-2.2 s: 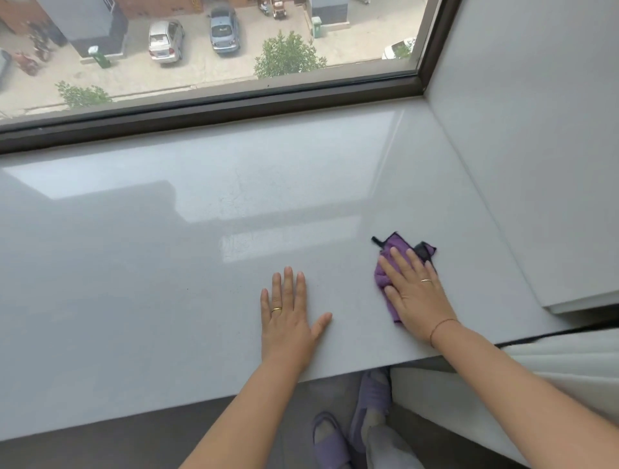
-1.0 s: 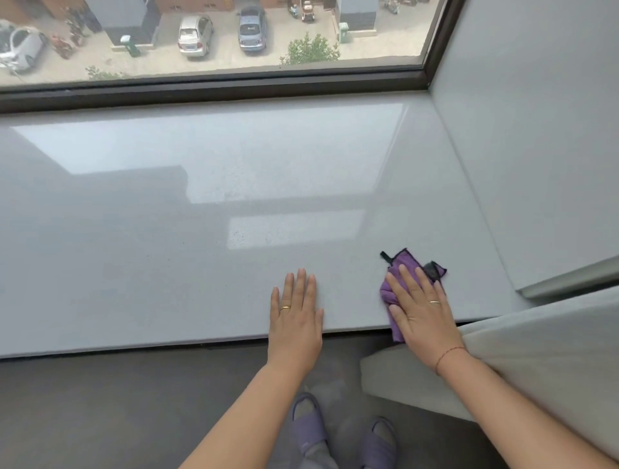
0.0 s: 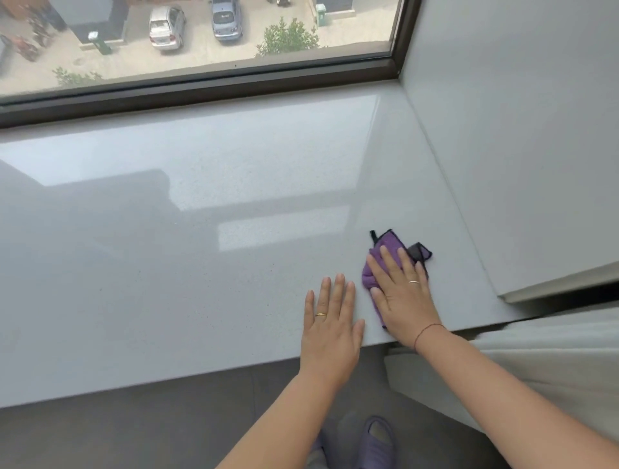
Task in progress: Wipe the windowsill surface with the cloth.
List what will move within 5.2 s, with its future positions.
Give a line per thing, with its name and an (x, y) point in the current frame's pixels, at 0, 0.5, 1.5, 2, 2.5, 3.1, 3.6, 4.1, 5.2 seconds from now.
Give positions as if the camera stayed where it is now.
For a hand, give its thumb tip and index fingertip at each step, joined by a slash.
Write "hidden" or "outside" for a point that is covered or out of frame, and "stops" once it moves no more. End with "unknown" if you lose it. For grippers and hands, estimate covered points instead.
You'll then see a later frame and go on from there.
purple cloth with black trim: (393, 266) (372, 226) (383, 161) (365, 136) (380, 110) (387, 102) (396, 132) (424, 205) (498, 317)
left hand: (359, 314)/(347, 278) (341, 263)/(331, 229) (340, 205)/(321, 175) (355, 183)/(336, 154) (359, 179)/(338, 151) (363, 176)/(342, 147) (365, 208)/(344, 178) (384, 280)/(365, 239) (420, 345)/(399, 296)
right hand: (380, 279)/(382, 247) (354, 236)/(362, 207) (363, 172)/(369, 150) (349, 146)/(351, 126) (358, 119)/(364, 103) (374, 102)/(380, 88) (381, 138)/(389, 120) (404, 214)/(413, 188) (519, 342)/(509, 316)

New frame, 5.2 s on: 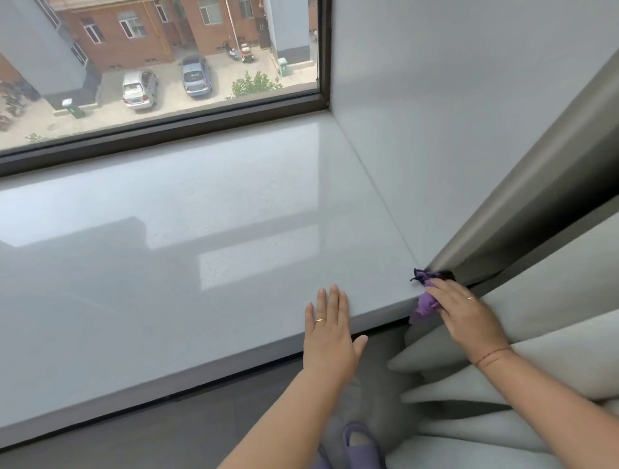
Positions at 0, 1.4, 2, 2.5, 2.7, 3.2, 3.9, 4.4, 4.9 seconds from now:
purple cloth with black trim: (429, 293) (164, 356) (47, 386) outside outside outside outside outside outside
left hand: (362, 325)/(339, 284) (101, 398)/(71, 379) outside outside outside outside outside outside outside
right hand: (450, 311)/(437, 289) (177, 380)/(138, 363) (65, 413)/(28, 399) outside outside outside outside outside outside

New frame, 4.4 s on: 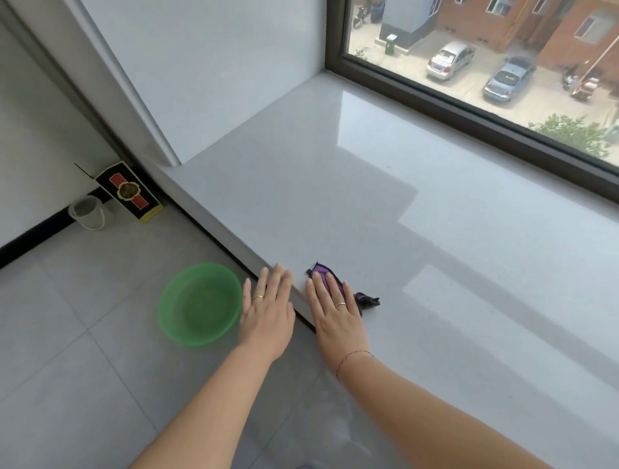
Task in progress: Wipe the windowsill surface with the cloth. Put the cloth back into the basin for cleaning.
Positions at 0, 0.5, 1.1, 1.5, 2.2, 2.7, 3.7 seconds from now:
purple cloth with black trim: (334, 288) (279, 245) (213, 192) (199, 185) (191, 183) (161, 164) (180, 294)
left hand: (287, 297)/(284, 263) (237, 252)/(234, 223) (185, 188)/(183, 170) (175, 182)/(173, 167) (151, 167)/(163, 161) (125, 177)/(134, 149) (179, 281)/(179, 285)
right hand: (323, 311)/(314, 272) (271, 269)/(258, 233) (207, 214)/(191, 182) (193, 208)/(176, 175) (170, 218)/(162, 190) (143, 173)/(148, 146) (184, 286)/(194, 286)

